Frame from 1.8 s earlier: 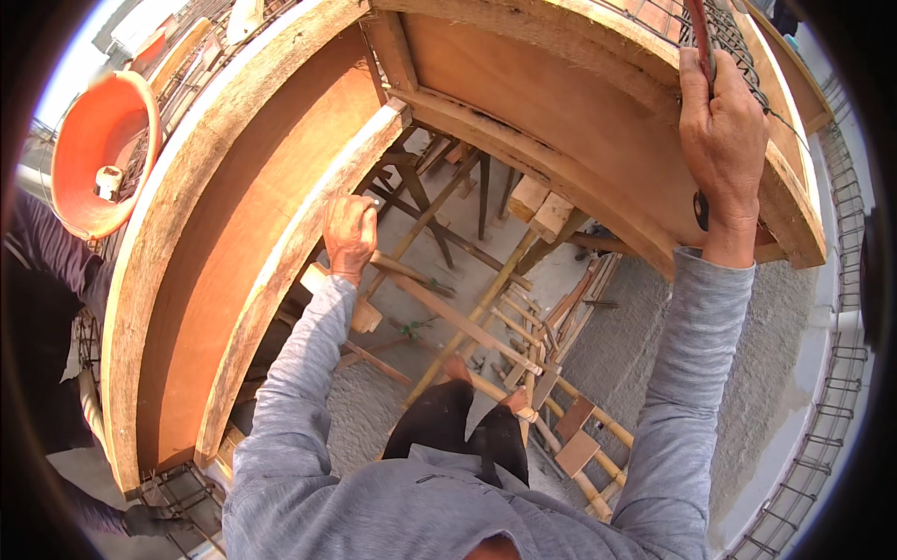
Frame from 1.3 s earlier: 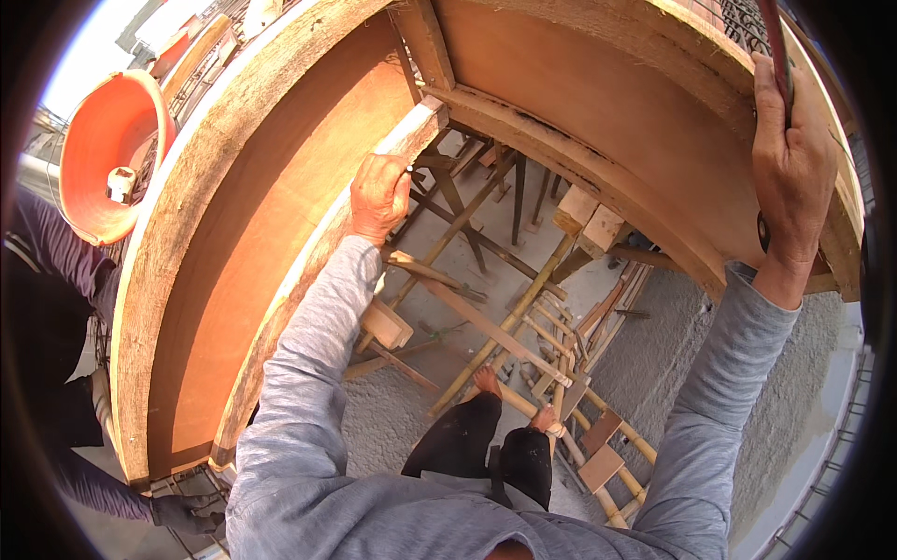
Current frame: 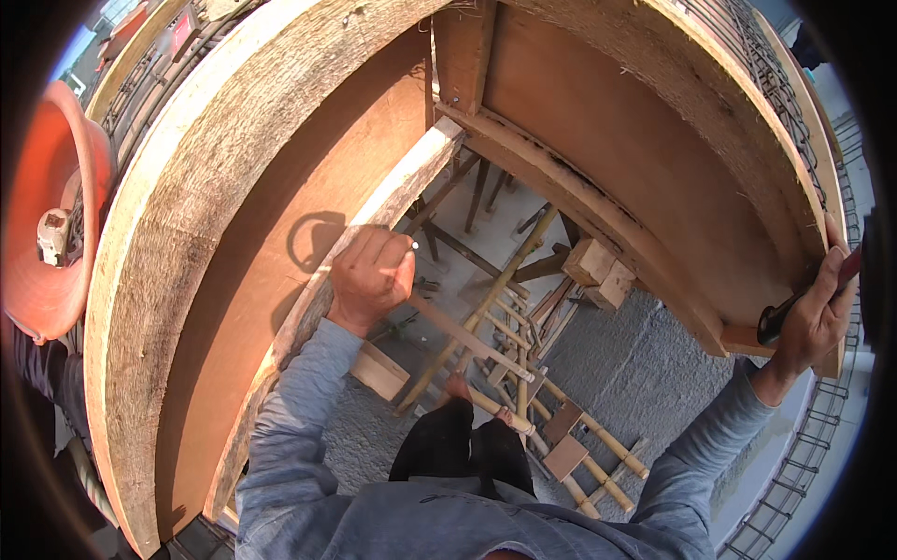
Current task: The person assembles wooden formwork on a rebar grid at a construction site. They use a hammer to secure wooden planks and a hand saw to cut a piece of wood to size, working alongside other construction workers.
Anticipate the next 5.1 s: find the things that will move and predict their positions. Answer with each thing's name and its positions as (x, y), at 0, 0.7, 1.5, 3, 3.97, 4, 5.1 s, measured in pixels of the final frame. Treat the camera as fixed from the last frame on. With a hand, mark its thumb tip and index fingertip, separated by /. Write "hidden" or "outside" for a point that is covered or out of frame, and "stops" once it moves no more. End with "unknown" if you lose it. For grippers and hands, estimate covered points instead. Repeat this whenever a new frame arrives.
claw hammer with red shaft and black-yellow grip: (834, 280) (822, 221) (822, 221) (511, 364) (496, 354) (496, 349) (483, 324)
left hand: (401, 253)/(405, 243) (364, 243)/(361, 238) (375, 234)/(368, 233) stops
right hand: (832, 254)/(827, 220) (803, 224)/(806, 229) (804, 225)/(804, 209) (493, 392)/(502, 376) (478, 368)/(480, 367) (479, 367)/(481, 366) (468, 333)/(465, 340)

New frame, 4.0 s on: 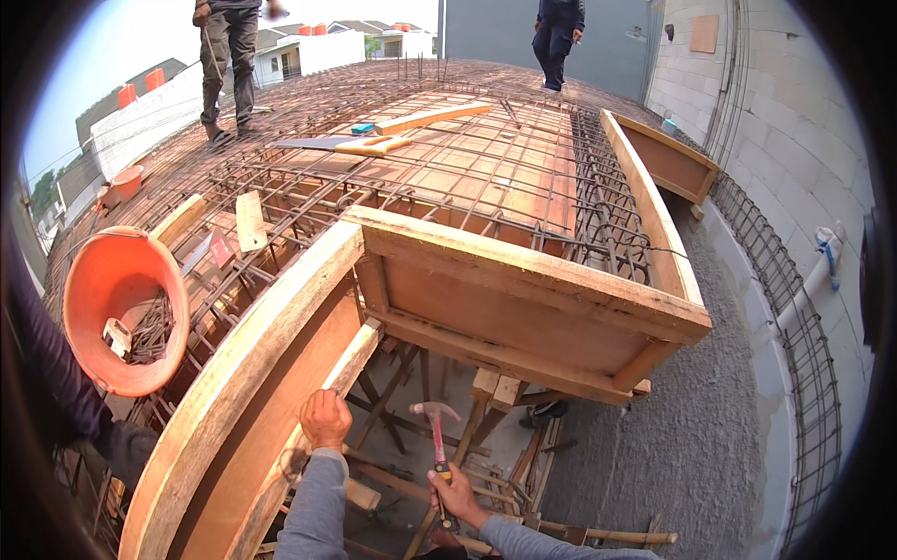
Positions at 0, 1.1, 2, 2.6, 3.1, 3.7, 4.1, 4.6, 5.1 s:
claw hammer with red shaft and black-yellow grip: (440, 461) (427, 447) (376, 395) (414, 462) (396, 436) (384, 413) (399, 428) (389, 401) (404, 409)
left hand: (338, 399)/(334, 396) (338, 396)/(334, 391) (322, 400)/(324, 397) (368, 353)/(382, 348) (364, 348)/(376, 344) (362, 353)/(378, 346) (364, 354)/(377, 345) (365, 353)/(381, 343) (377, 350)/(383, 340)
right hand: (430, 474)/(434, 477) (417, 454)/(418, 462) (376, 398)/(373, 403) (397, 472)/(401, 467) (385, 442)/(395, 427) (390, 416)/(386, 410) (398, 425)/(392, 414) (390, 408)/(393, 400) (406, 416)/(407, 407)

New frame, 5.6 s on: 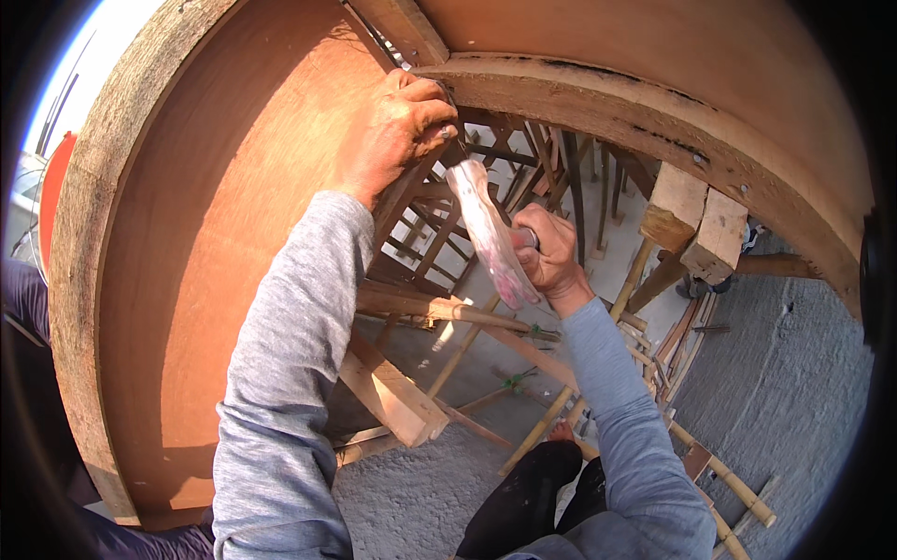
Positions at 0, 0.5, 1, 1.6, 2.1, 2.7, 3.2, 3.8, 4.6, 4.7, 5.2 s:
claw hammer with red shaft and black-yellow grip: (513, 239) (508, 241) (538, 299) (551, 301) (511, 189) (547, 242) (544, 243) (508, 162) (607, 190) (610, 279) (497, 151)
left hand: (443, 136)/(447, 115) (366, 199)/(373, 139) (373, 183)/(378, 136) (372, 184)/(379, 132) (367, 196)/(382, 128) (376, 209)/(381, 124) (379, 205)/(381, 127) (381, 201)/(379, 123) (379, 202)/(384, 126) (375, 196)/(374, 122) (374, 199)/(374, 124)
right hand: (501, 244)/(512, 222) (509, 272)/(524, 240) (522, 314)/(522, 251) (534, 320)/(531, 258) (507, 204)/(519, 196) (522, 259)/(517, 229) (513, 220)/(519, 205) (504, 191)/(519, 191) (577, 210)/(551, 181) (600, 296)/(585, 238) (490, 180)/(508, 184)

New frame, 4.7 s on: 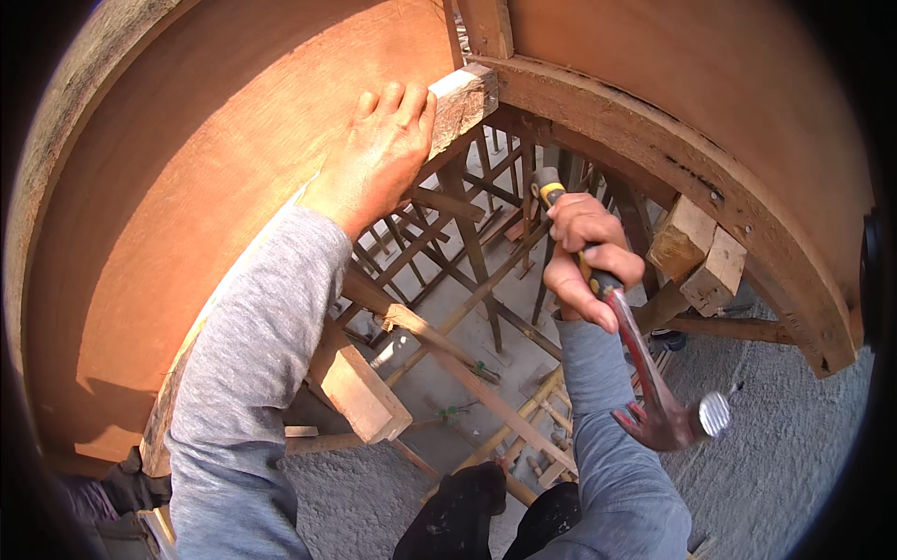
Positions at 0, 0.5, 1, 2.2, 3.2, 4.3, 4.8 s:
claw hammer with red shaft and black-yellow grip: (612, 297) (521, 158) (635, 278) (536, 154) hidden hidden hidden
left hand: (390, 166)/(421, 91) (390, 167)/(421, 91) (392, 155)/(421, 100) (391, 170)/(420, 97) (445, 172)/(460, 72) (93, 156)/(102, 125) (80, 169)/(108, 105)
right hand: (599, 313)/(595, 253) (508, 183)/(521, 194) (620, 290)/(588, 229) (519, 165)/(523, 183) unknown

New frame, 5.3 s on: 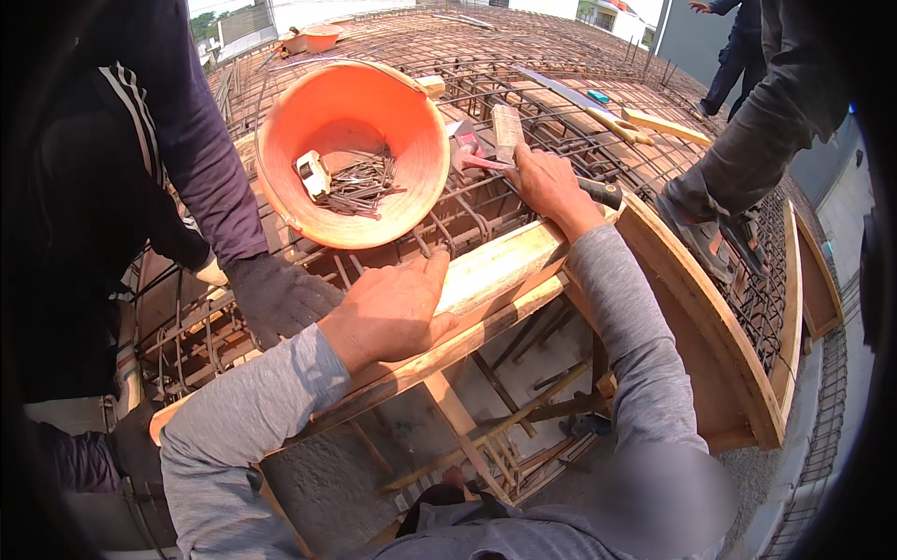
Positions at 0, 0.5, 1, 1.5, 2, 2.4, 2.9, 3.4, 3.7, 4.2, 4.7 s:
long wooden plank: (425, 88) (425, 88) (425, 88) (357, 11) (579, 85) (797, 342) (736, 244) (684, 223) (648, 220) (622, 189) (620, 203)
left hand: (449, 321)/(434, 265) (463, 314)/(444, 278) (458, 317)/(438, 280) (458, 318)/(438, 277) (440, 311)/(434, 256) (440, 306)/(455, 242) (642, 430)/(636, 384) (668, 295)/(629, 195) (693, 179)/(680, 156) (651, 184)/(640, 164) (662, 180)/(658, 159)
right hand: (506, 170)/(526, 163) (457, 85)/(461, 81) (456, 93)/(458, 66) (440, 57)/outside (681, 116)/(697, 53) (710, 426)/(735, 338) (697, 392)/(715, 326) (622, 313)/(671, 268) (600, 268)/(647, 229) (565, 268)/(596, 250) (569, 262)/(592, 248)

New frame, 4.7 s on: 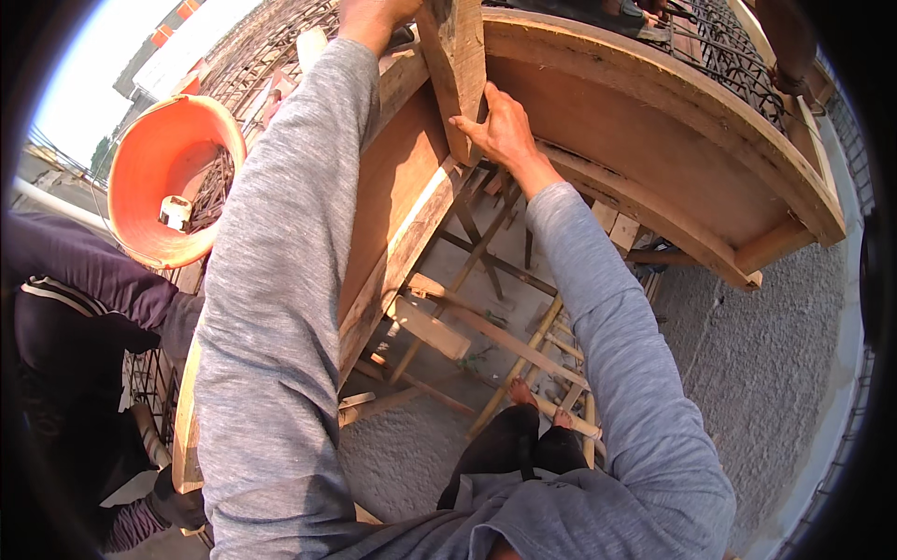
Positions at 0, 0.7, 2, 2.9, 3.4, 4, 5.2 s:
long wooden plank: (448, 25) (444, 23) outside outside (329, 80) (198, 225) (152, 304)
left hand: outside outside (479, 99)/(441, 82) (483, 131)/(440, 108) (396, 257)/(366, 217) (228, 338)/(225, 303) (144, 332)/(128, 311)
right hand: (456, 120)/(476, 90) (463, 126)/(484, 95) (471, 120)/(492, 90) (482, 176)/(505, 119) (447, 335)/(463, 240) (743, 136)/(752, 98) unknown

